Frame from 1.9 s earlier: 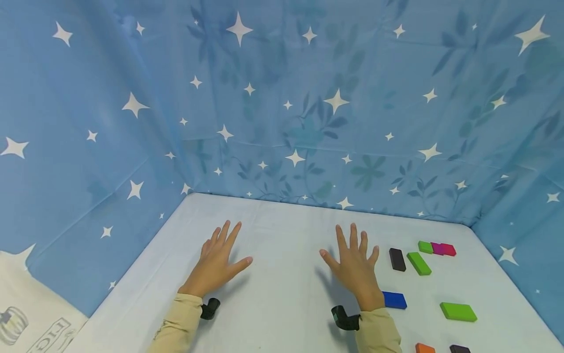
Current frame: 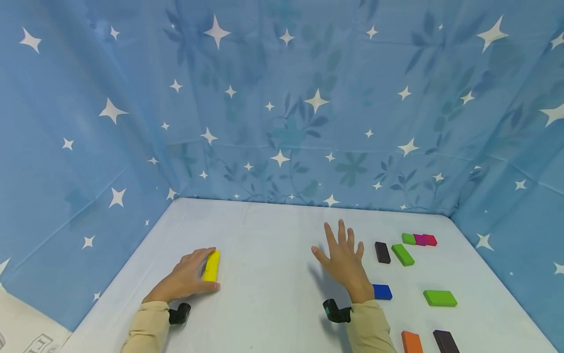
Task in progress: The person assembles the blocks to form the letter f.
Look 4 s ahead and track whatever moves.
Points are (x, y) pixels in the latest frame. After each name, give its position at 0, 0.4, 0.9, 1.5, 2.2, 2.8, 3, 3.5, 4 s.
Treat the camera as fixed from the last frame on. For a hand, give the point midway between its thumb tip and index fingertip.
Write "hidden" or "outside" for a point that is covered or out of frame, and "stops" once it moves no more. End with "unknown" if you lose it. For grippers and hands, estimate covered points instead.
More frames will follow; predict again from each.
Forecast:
yellow block: (211, 269) (236, 265) (274, 265) (292, 271) stops
left hand: (222, 268) (246, 266) (285, 267) (304, 274) (303, 275) (295, 269) stops

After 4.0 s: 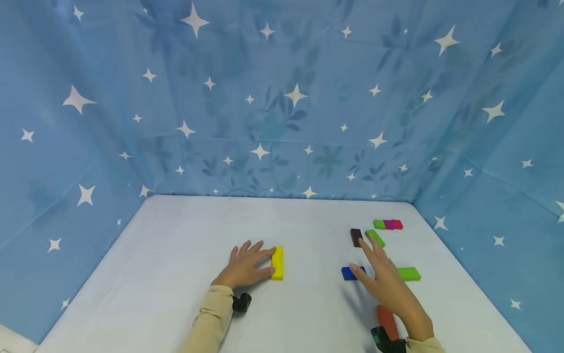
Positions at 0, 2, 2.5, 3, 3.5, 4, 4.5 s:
long dark brown block: hidden (415, 319) (414, 320) (414, 318) (401, 302) (365, 289) (324, 277)
right hand: (357, 254) (414, 328) (414, 328) (415, 325) (402, 308) (366, 289) (326, 279)

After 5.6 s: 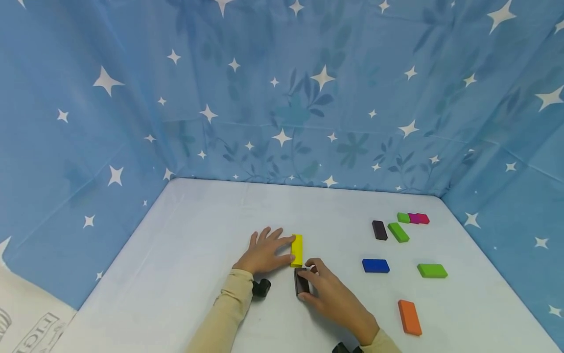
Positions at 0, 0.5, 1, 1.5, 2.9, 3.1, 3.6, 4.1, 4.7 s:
right hand: (303, 287) (299, 284) (300, 284) (300, 284) (300, 283) (303, 281) (344, 278) (392, 301) (405, 320)

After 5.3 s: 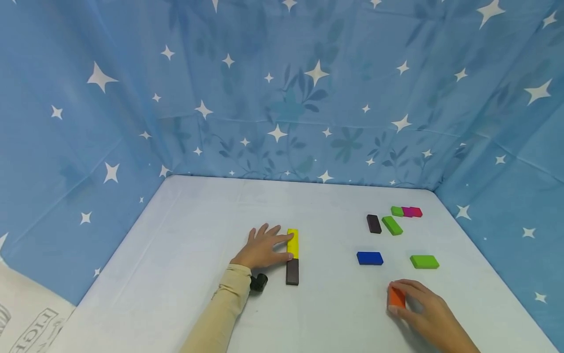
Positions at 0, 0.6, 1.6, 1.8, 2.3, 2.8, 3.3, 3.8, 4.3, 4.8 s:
orange block: (397, 298) (373, 267) (334, 241) (328, 237) (306, 225) (296, 221) stops
right hand: (394, 299) (371, 268) (334, 243) (328, 238) (308, 226) (297, 222) (294, 221) (296, 222) (299, 218) (324, 206)

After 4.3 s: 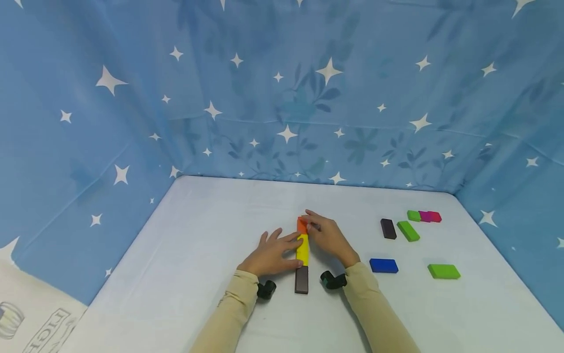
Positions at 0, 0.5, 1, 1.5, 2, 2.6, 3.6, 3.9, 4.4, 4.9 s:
blue block: (383, 266) (383, 266) (383, 266) (383, 266) (383, 266) (383, 266) (379, 266) (367, 256) (335, 232) (314, 221)
right hand: (309, 222) (335, 211) (372, 211) (397, 239) (402, 266) (398, 272) (386, 266) (374, 256) (342, 234) (322, 222)

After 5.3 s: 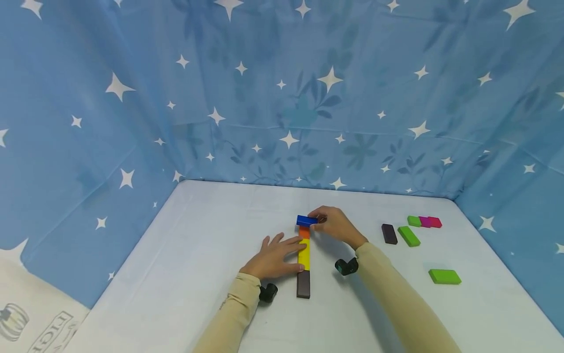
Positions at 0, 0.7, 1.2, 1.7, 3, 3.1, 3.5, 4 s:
blue block: (307, 222) (290, 221) (289, 225) stops
right hand: (314, 223) (296, 222) (296, 225) (297, 226) (317, 223) (320, 223) (345, 225) (385, 224)

